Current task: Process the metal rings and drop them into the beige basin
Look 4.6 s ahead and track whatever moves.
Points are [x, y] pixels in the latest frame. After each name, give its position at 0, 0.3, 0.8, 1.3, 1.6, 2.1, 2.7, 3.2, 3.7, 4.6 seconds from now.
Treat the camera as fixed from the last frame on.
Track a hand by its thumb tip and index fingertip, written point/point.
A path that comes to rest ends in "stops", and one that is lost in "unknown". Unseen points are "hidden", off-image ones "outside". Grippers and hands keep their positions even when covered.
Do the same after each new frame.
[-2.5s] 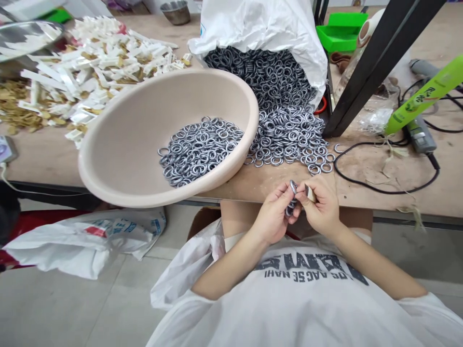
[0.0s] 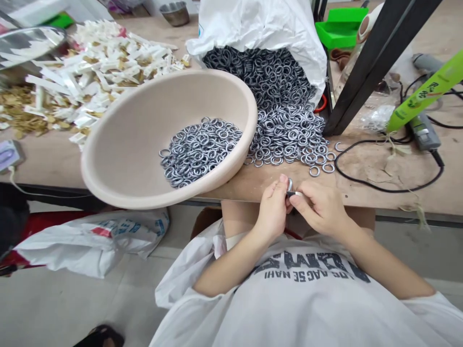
small blade with white handle: [295, 194] [299, 184] [321, 173] [312, 177] [314, 175] [316, 167] [318, 160] [308, 180] [310, 165] [302, 180]
metal ring: [290, 186] [292, 190] [277, 185] hidden hidden hidden hidden hidden hidden hidden
metal ring: [314, 172] [314, 172] [307, 181] [299, 190] [296, 190] [301, 202] [279, 188] hidden hidden hidden
metal ring: hidden hidden hidden hidden hidden hidden [303, 169] [303, 169] [303, 168] [294, 200]
left hand: [290, 173]/[285, 194] [296, 178]/[293, 198] [277, 171]/[283, 176] [297, 181]/[296, 196] [294, 178]/[294, 196] [297, 186]/[295, 207] [281, 170]/[283, 179] [292, 174]/[291, 192] [293, 183]/[292, 201] [294, 177]/[294, 190]
right hand: [292, 199]/[305, 207] [301, 184]/[308, 197] [309, 174]/[313, 181] [300, 177]/[301, 188] [303, 178]/[304, 186] [308, 170]/[315, 184] [303, 165]/[310, 168] [303, 181]/[309, 190] [303, 169]/[307, 172] [293, 183]/[291, 180]

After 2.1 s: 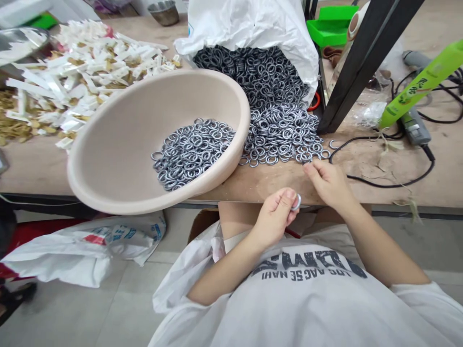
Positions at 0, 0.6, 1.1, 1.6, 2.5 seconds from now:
small blade with white handle: [311, 166] [312, 159] [302, 179] [305, 164] [296, 179]
metal ring: [296, 201] [274, 188] hidden hidden hidden
metal ring: hidden [298, 168] [298, 168] [298, 167] [289, 199]
left hand: [292, 186]/[291, 206] [275, 169]/[278, 179] [286, 173]/[286, 191] [288, 182]/[287, 200] [288, 176]/[289, 189]
right hand: [303, 169]/[310, 182] [297, 164]/[305, 167] [297, 180]/[304, 189] [297, 168]/[302, 171] [288, 182]/[286, 179]

